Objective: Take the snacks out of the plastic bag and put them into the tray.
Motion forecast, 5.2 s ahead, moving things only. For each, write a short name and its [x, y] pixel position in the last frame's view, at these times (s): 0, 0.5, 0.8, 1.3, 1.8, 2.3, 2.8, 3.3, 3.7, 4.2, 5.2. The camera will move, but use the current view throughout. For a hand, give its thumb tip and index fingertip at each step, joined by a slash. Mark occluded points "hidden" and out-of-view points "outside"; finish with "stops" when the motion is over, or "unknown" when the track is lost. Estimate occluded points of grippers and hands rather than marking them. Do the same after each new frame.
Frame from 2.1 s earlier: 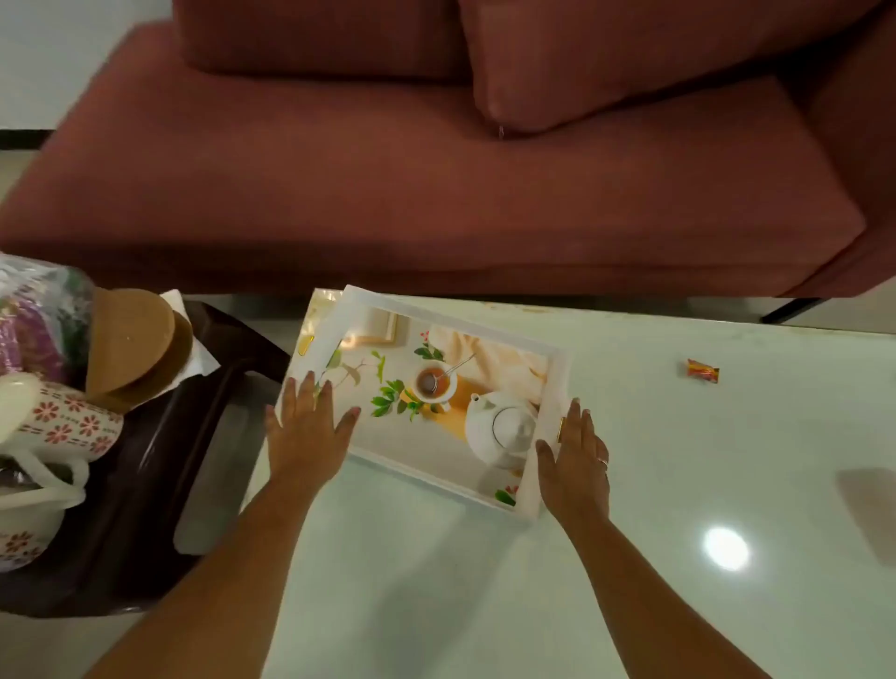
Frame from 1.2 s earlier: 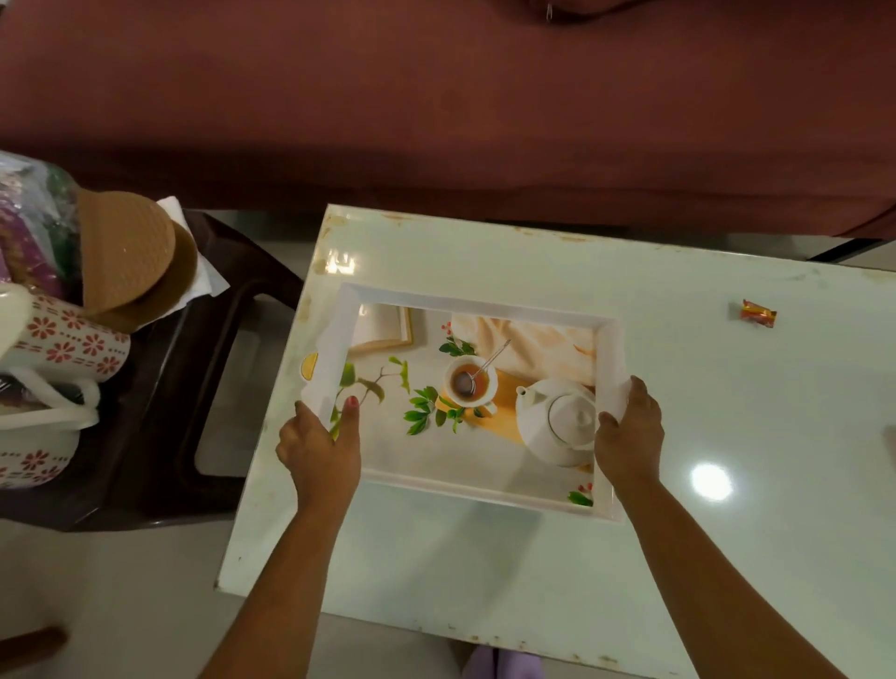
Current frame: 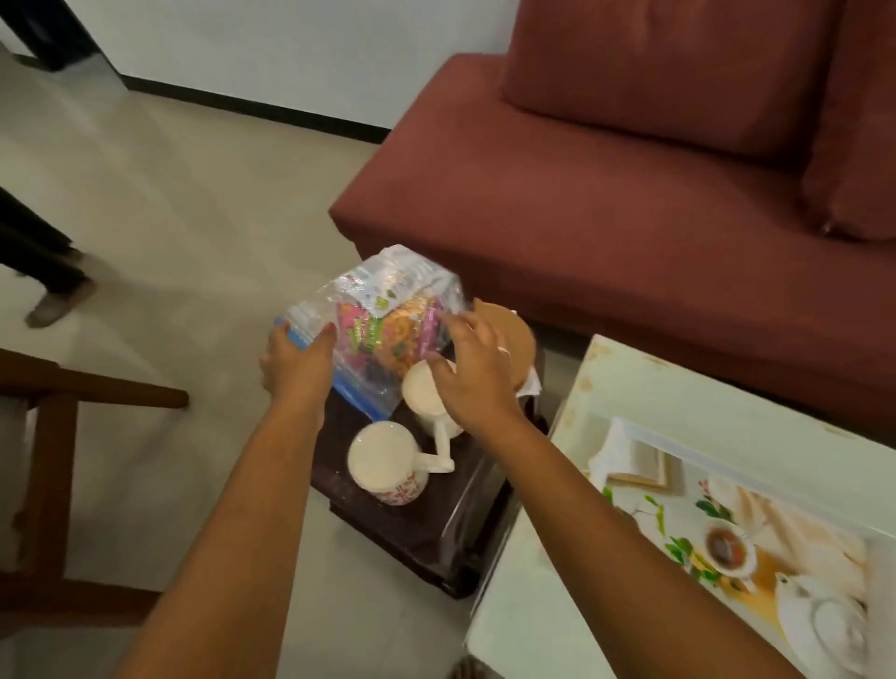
clear zip bag with blue seal: [378, 325] [372, 319] [379, 271] [539, 147] [601, 422] [578, 439] [591, 445] [587, 458] [581, 473] [591, 462] [596, 451]
left hand: [331, 328]/[297, 330] [350, 359]/[346, 356] [366, 270]/[368, 266] [585, 157]/[576, 156] [649, 443]/[666, 448] [607, 443]/[631, 460] [643, 429]/[609, 415] [593, 422]/[596, 424] [608, 419]/[599, 423] [587, 395]/[573, 394] [543, 448]/[529, 426]
right hand: [423, 348]/[433, 308] [367, 351]/[381, 314] [379, 302]/[410, 260] [560, 213]/[606, 160] [655, 449]/[654, 421] [620, 449]/[597, 442] [615, 461]/[610, 462] [598, 463]/[615, 501] [625, 403]/[635, 386] [622, 424]/[663, 421] [648, 513]/[707, 471]

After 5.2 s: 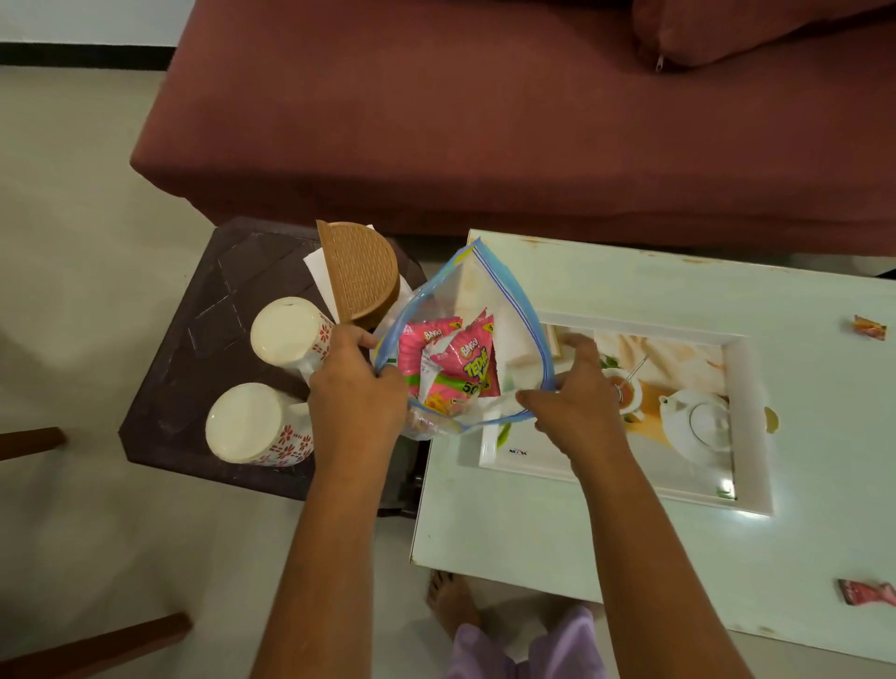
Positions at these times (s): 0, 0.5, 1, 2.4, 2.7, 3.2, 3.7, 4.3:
clear zip bag with blue seal: [462, 343] [468, 347] [493, 350] [569, 347] [552, 350] [522, 358] [520, 350] [543, 347]
pink snack packet: [462, 364] [465, 378] [549, 301] [741, 370] [766, 373] stops
pink snack packet: [420, 347] [444, 345] [486, 360] [525, 357] [507, 350] [477, 342] [509, 336] [719, 357]
green Soya Sticks packet: hidden hidden hidden [504, 342] [478, 360] [442, 378] [441, 359] [479, 353]
left hand: [398, 356]/[377, 339] [441, 355]/[408, 334] [464, 316]/[455, 307] [595, 318]/[583, 316] [558, 332]/[546, 335] [503, 345]/[502, 335] [529, 331]/[512, 310] [568, 335]/[537, 308]
right hand: [518, 384]/[562, 327] [461, 379]/[449, 341] [563, 311]/[581, 286] [772, 376]/[802, 367] [664, 330]/[652, 318] [480, 362]/[502, 337] [548, 324]/[542, 325] [784, 364]/[787, 351]

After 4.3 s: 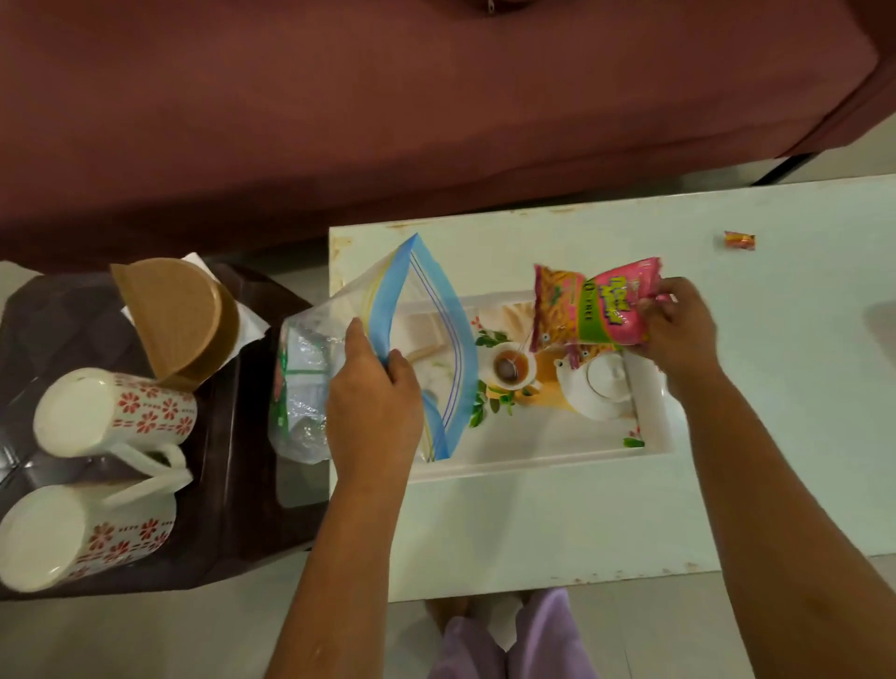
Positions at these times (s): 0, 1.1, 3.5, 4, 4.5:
pink snack packet: [595, 307] [546, 321] [553, 317] stops
green Soya Sticks packet: [297, 385] [310, 373] hidden [458, 340] [663, 392]
pink snack packet: hidden hidden [347, 410] [368, 389] [347, 369]
left hand: [395, 339]/[363, 313] [402, 341]/[377, 312] [292, 381]/[283, 372] [328, 368]/[288, 366] [467, 389]/[420, 327]
right hand: [646, 304]/[646, 290] [569, 322]/[591, 293] unknown

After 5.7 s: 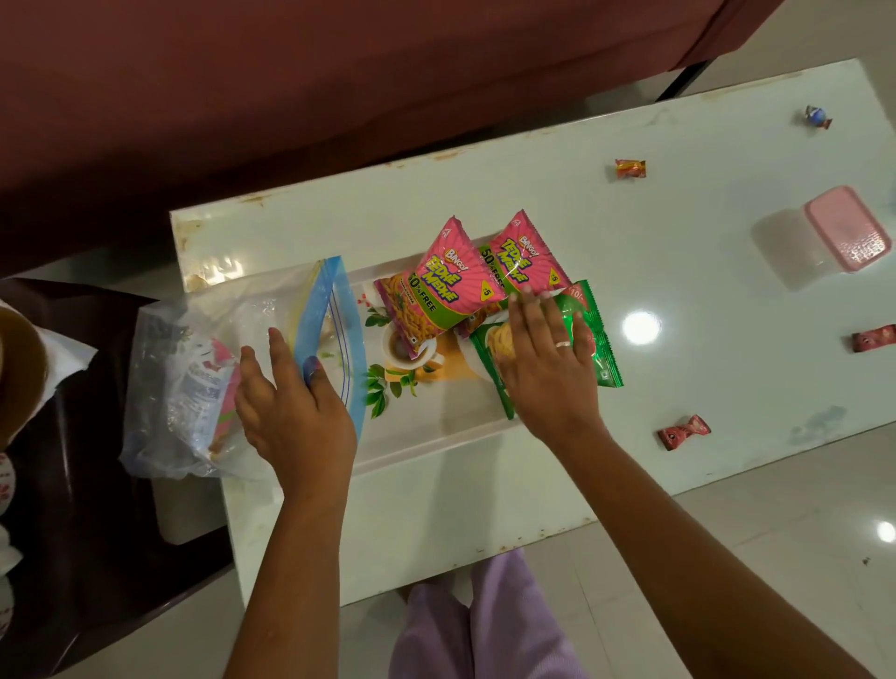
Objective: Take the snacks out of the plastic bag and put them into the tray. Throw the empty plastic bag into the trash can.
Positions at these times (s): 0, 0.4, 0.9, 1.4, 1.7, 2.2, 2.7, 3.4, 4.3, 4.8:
clear zip bag with blue seal: [245, 371] [241, 379] [198, 387] [173, 409] [196, 387] [232, 404] [239, 415] [235, 429] [95, 545] hidden
pink snack packet: [203, 392] [197, 402] [135, 426] [169, 408] [376, 359] [487, 396] [445, 379] [478, 365] [486, 353] [486, 353]
left hand: [309, 363]/[273, 334] [301, 371]/[264, 341] [212, 376]/[185, 341] [204, 398]/[153, 343] [241, 380]/[214, 324] [309, 404]/[288, 327] [316, 407]/[287, 336] [305, 412]/[264, 349] outside/[77, 535] unknown
right hand: [504, 355]/[518, 306] [494, 362]/[525, 312] [226, 398]/[223, 392] [250, 365]/[241, 381] [409, 323]/[385, 309] [493, 346]/[506, 354] [456, 351]/[467, 314] [416, 395]/[431, 341] [54, 587]/[83, 554] unknown

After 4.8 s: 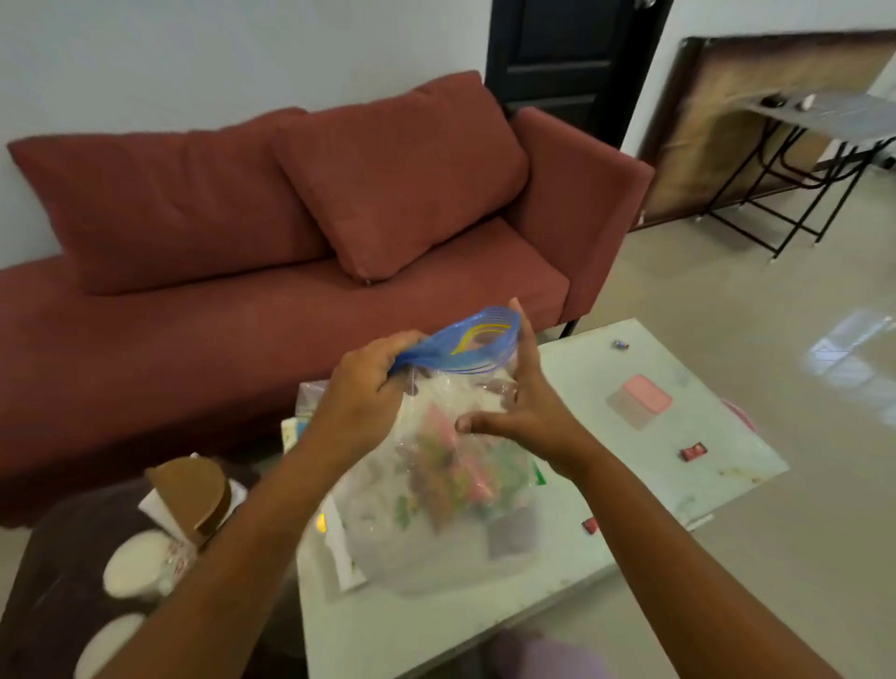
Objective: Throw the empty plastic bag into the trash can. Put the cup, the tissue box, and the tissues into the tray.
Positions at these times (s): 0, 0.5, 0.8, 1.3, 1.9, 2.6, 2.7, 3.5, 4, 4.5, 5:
clear zip bag with blue seal: [434, 455] [655, 480] [774, 499] [741, 506] [823, 379] [807, 369] [788, 372] [711, 427] [720, 416] [729, 397] [729, 411]
left hand: [412, 375]/[445, 345] [680, 422]/[601, 329] outside/[721, 412] [769, 476]/[735, 473] [876, 364]/[808, 352] [799, 348]/[779, 347] [780, 360]/[763, 358] [717, 422]/[710, 420] [727, 408]/[717, 404] [728, 384]/[715, 372] [645, 424]/[623, 402]
right hand: [453, 430]/[501, 305] [658, 399]/[638, 392] [777, 413]/[759, 413] [814, 438]/[793, 419] [830, 367]/[817, 354] [814, 344]/[804, 345] [806, 355]/[794, 345] [721, 434]/[710, 417] [734, 433]/[715, 406] [746, 403]/[727, 381] [683, 410]/[668, 381]

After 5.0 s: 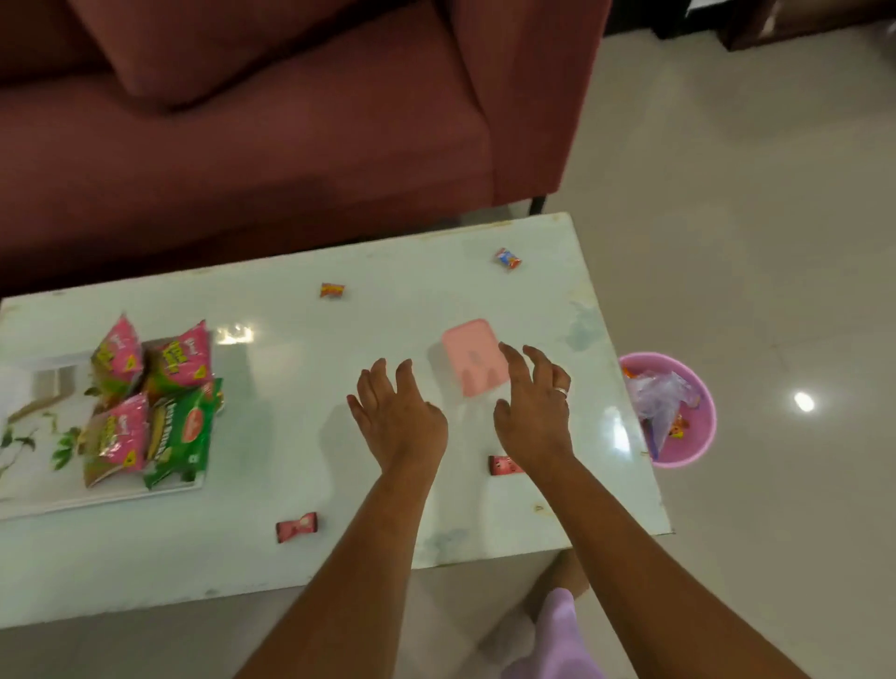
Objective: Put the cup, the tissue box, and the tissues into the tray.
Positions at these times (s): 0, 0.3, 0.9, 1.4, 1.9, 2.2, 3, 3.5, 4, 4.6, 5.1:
white mug with red flowers: hidden outside outside outside outside outside outside outside [35, 434] [46, 428] [47, 425]
white mug with red flowers: hidden outside outside outside outside outside outside [42, 372] [64, 381] [77, 382] [72, 380]
left hand: [404, 414]/[386, 367] [85, 570]/[48, 522] outside outside outside outside outside outside [31, 446]/outside [48, 433]/[7, 413] [48, 435]/[5, 410]
right hand: [494, 405]/[493, 346] [223, 506]/[211, 436] [13, 488]/outside outside outside outside outside [17, 402]/outside [53, 400]/outside [67, 405]/[13, 370] [61, 404]/[8, 366]

